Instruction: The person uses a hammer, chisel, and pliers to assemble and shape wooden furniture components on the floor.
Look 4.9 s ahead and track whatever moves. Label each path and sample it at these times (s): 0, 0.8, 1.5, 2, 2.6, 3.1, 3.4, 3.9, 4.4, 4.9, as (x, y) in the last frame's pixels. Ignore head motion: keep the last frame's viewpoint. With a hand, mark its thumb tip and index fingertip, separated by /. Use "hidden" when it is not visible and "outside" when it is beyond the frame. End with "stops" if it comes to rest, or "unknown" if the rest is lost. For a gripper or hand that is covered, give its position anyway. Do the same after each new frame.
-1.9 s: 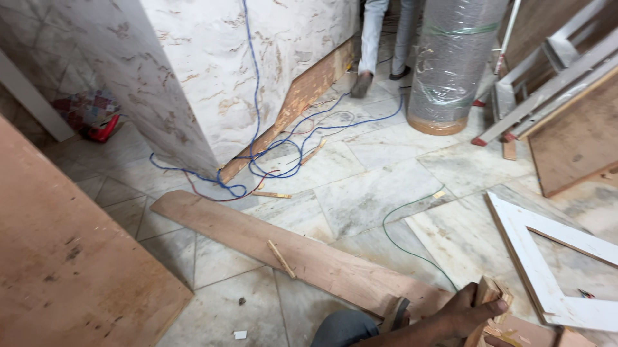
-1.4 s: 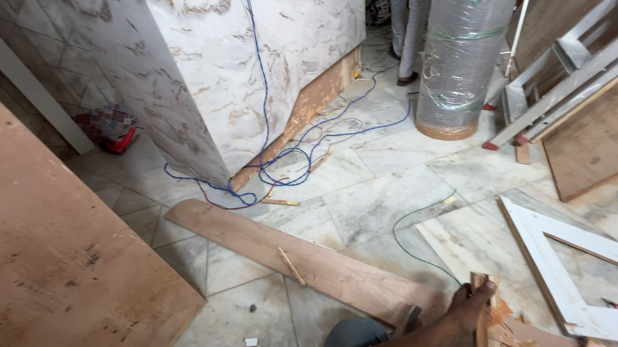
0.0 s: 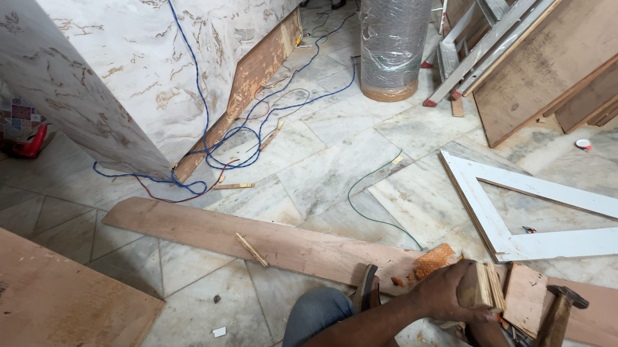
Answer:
small nailed plywood block assembly: (486, 294) (439, 273) (447, 297) (450, 294) (458, 296) (467, 301) (474, 294) (474, 301) (462, 305) (455, 297)
left hand: (490, 318)/(472, 264) (444, 243)/(445, 244) (459, 265)/(470, 286) (463, 270)/(465, 276) (473, 279)/(466, 275) (481, 290)/(478, 278) (484, 281)/(481, 271) (491, 325)/(472, 272) (473, 319)/(469, 288) (380, 181)/(361, 157)
right hand: (467, 296)/(464, 299) (453, 299)/(448, 298) (481, 283)/(489, 266) (493, 283)/(483, 287) (469, 291)/(484, 267) (475, 302)/(493, 267) (473, 296)/(500, 265) (484, 288)/(505, 272) (474, 288)/(488, 280) (488, 269)/(489, 272)

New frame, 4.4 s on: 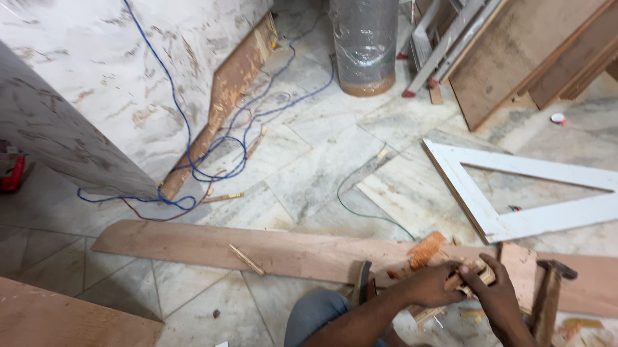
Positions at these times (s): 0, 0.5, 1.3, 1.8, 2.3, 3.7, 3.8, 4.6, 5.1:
small nailed plywood block assembly: (454, 286) (448, 279) (445, 265) (459, 256) (442, 223) (435, 256) (440, 259) (457, 263) (454, 262)
left hand: (465, 299)/(460, 269) (362, 173)/(342, 150) (377, 186)/(387, 179) (446, 275)/(448, 267) (423, 227)/(427, 233) (437, 236)/(412, 217) (442, 238)/(421, 219) (476, 268)/(451, 225) (476, 264)/(451, 226)
right hand: (464, 269)/(478, 259) (477, 248)/(480, 251) (485, 248)/(471, 243) (507, 251)/(482, 256) (489, 231)/(495, 234) (451, 285)/(444, 262) (443, 292)/(438, 276) (450, 289)/(445, 261) (449, 274)/(451, 262)

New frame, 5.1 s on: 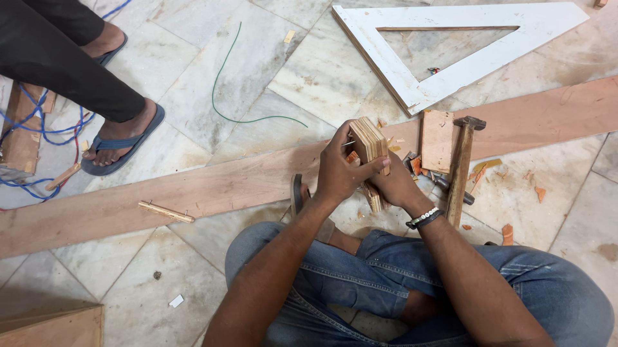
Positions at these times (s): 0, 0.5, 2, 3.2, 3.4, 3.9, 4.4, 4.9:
small nailed plywood block assembly: (370, 159) (403, 142) (392, 145) (376, 144) (375, 145) (369, 159) (374, 156) (393, 158)
left hand: (387, 160)/(361, 122) (392, 197)/(374, 152) (404, 198)/(372, 149) (369, 178)/(353, 132) (369, 175)/(363, 130) (372, 176)/(360, 136) (364, 189)/(344, 149) (371, 190)/(370, 147)
right hand: (367, 171)/(369, 156) (402, 145)/(392, 130) (381, 154)/(381, 139) (382, 146)/(381, 145) (413, 128)/(390, 131) (396, 139)/(385, 138) (382, 134)/(386, 126) (393, 140)/(397, 139)

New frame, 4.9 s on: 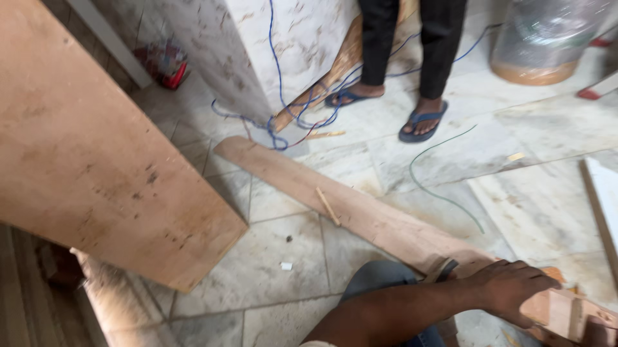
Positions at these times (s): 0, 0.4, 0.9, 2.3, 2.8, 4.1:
small nailed plywood block assembly: (575, 318) (564, 315) (552, 298) (505, 251) (522, 267) (524, 268)
left hand: (529, 327)/(558, 286) (547, 332)/(574, 277) (555, 321)/(555, 254) (517, 222)/(497, 209) (541, 243)/(521, 222) (547, 247)/(536, 227)
right hand: (581, 303)/(586, 306) (576, 312)/(575, 320) (564, 309)/(559, 325) (574, 291)/outside outside (596, 271)/(581, 285)

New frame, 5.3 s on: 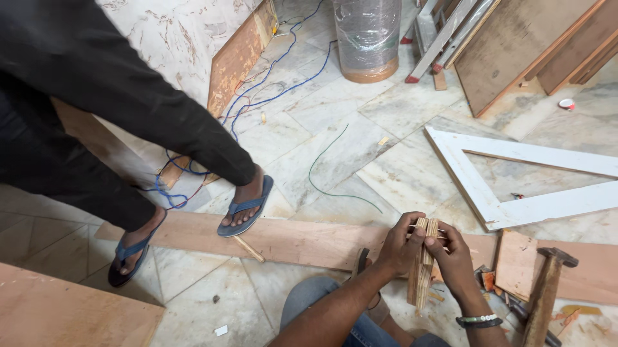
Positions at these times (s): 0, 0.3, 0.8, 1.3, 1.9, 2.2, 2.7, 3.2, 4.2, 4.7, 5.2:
small nailed plywood block assembly: (422, 260) (430, 254) (435, 257) (434, 258) (427, 257) (409, 244) (415, 247) (425, 258) (439, 286) (432, 290) (429, 269)
red-handled pincer pliers: hidden hidden hidden hidden hidden hidden (238, 57) (339, 133) (511, 231) (506, 244) (485, 249)
left hand: (424, 229)/(424, 217) (445, 252)/(436, 230) (449, 286)/(439, 230) (443, 281)/(447, 242) (433, 266)/(429, 235) (419, 242)/(406, 221) (425, 243)/(408, 221) (436, 248)/(428, 232) (442, 274)/(453, 273) (443, 288)/(435, 269) (443, 288)/(419, 249)
right hand: (429, 239)/(433, 223) (450, 229)/(447, 223) (420, 253)/(450, 223) (435, 272)/(452, 223) (431, 254)/(451, 224) (434, 242)/(455, 214) (303, 153)/(312, 71) (336, 150)/(322, 158) (526, 228)/(523, 206) (516, 236)/(514, 223) (494, 247)/(493, 231)

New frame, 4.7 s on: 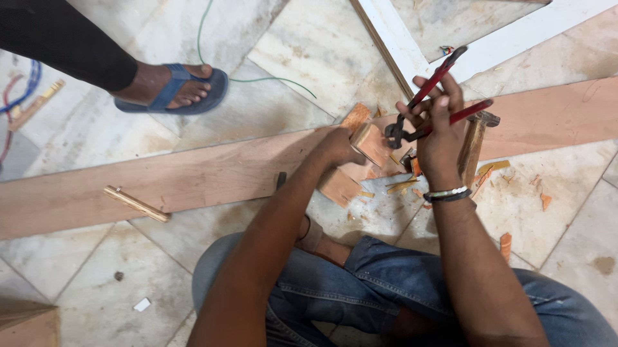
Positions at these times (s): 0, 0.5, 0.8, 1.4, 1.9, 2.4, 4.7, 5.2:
small nailed plywood block assembly: (354, 166) (349, 145) (349, 145) (341, 148) (342, 152) (342, 154) (342, 158) (350, 155)
red-handled pincer pliers: (430, 109) (406, 117) (395, 121) (376, 128) (376, 129) (391, 143) (383, 151) (369, 131)
left hand: (364, 162)/(356, 141) (365, 162)/(336, 125) (347, 160)/(337, 134) (351, 172)/(337, 136) (354, 174)/(338, 140) (329, 155)/(306, 147) (375, 177)/(363, 144) (327, 152)/(310, 158)
right hand: (443, 95)/(441, 73) (416, 112)/(415, 87) (395, 116)/(401, 92) (407, 117)/(375, 97) (397, 98)/(376, 105) (417, 118)/(397, 115) (381, 127)/(374, 132) (379, 137)/(365, 132)

